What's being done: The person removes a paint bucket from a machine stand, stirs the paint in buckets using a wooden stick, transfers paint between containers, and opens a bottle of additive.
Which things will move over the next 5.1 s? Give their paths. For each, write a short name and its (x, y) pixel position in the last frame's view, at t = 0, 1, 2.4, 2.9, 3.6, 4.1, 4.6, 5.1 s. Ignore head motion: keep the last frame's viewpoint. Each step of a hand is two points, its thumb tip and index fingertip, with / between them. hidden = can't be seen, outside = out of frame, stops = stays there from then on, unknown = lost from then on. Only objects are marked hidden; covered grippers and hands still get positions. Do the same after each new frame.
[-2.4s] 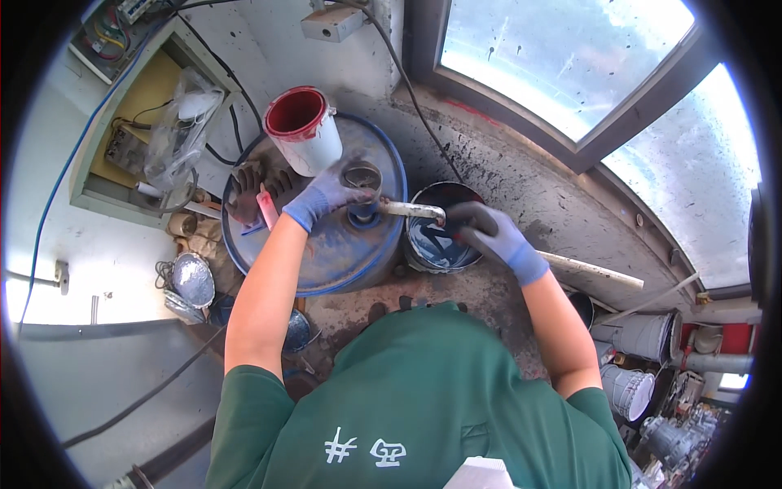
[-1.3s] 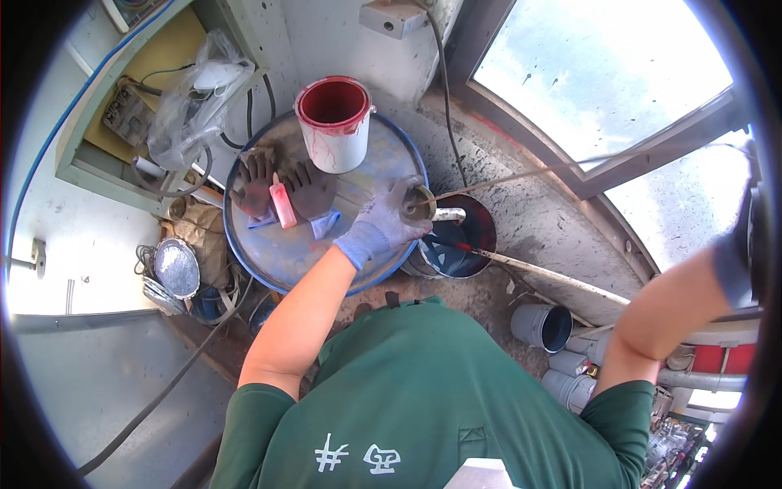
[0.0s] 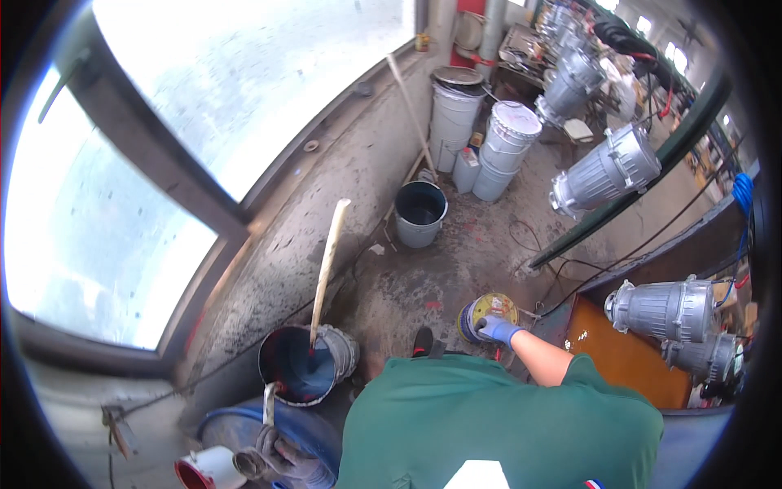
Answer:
white rectangular additive jug: (466, 170) (466, 170) (469, 169) (470, 168) (472, 186) (455, 196) (467, 223) (497, 244)
red jug cap: (469, 155) (469, 155) (468, 158) (469, 158) (465, 176) (450, 185) (467, 205) (489, 232)
left hand: (277, 445)/(273, 433) (400, 144)/(399, 146) (375, 136)/(379, 133) (376, 132)/(383, 131) (381, 139)/(382, 134) (431, 181)/(439, 164) (454, 214)/(463, 210) (484, 246)/(487, 237)
right hand: (478, 332)/(475, 329) (508, 330)/(510, 331) (470, 176)/(480, 182) (478, 176)/(478, 180) (471, 190)/(473, 196) (460, 192)/(462, 200) (469, 220)/(466, 227) (486, 248)/(483, 256)

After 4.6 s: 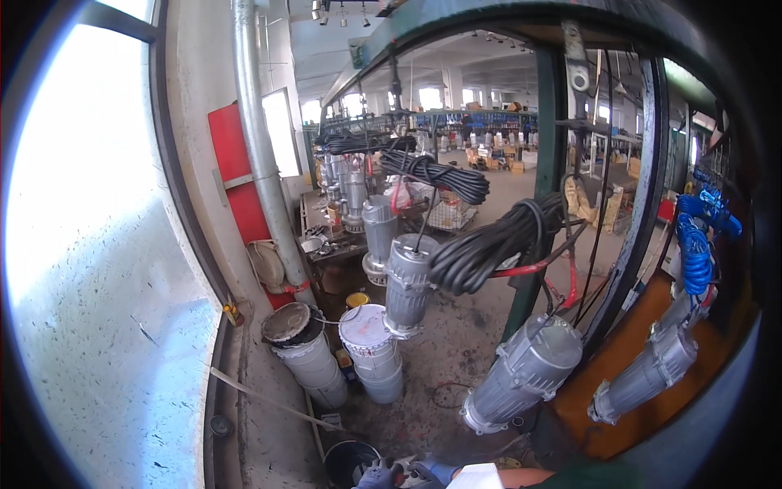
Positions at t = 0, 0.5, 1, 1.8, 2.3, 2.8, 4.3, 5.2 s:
white rectangular additive jug: (411, 474) (458, 472) outside hidden hidden hidden hidden hidden
red jug cap: (398, 472) (443, 483) outside hidden hidden hidden hidden hidden
left hand: (391, 473)/(394, 462) (445, 483)/(440, 473) outside outside outside outside outside outside
right hand: (408, 468)/(411, 471) (444, 473)/(448, 477) outside outside outside outside outside outside

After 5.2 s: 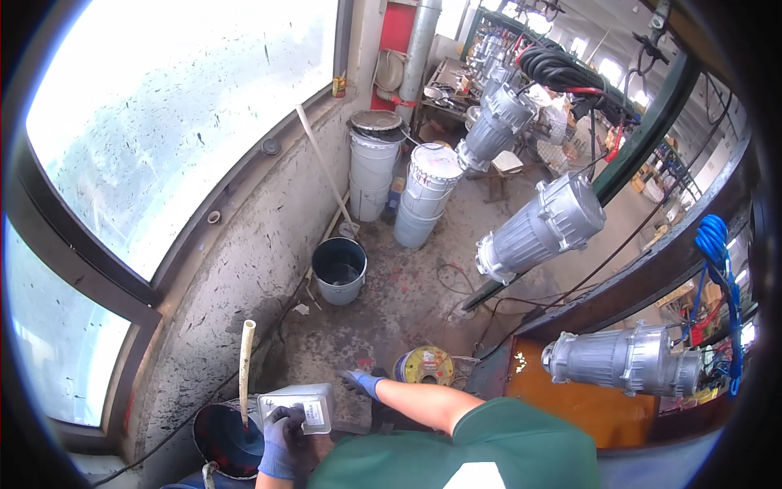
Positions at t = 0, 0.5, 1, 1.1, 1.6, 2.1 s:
white rectangular additive jug: (297, 408) (298, 401) (317, 406) stops
left hand: (300, 417)/(300, 414) (289, 409)/(294, 405) (286, 419)/(285, 420) (286, 420)/(281, 421) (275, 418)/(273, 418) (265, 415)/(266, 416)
right hand: (335, 371)/(338, 379) (351, 371)/(348, 383) (366, 369)/(375, 375) (367, 369)/(377, 375) (373, 374)/(382, 378) (373, 372)/(383, 372)

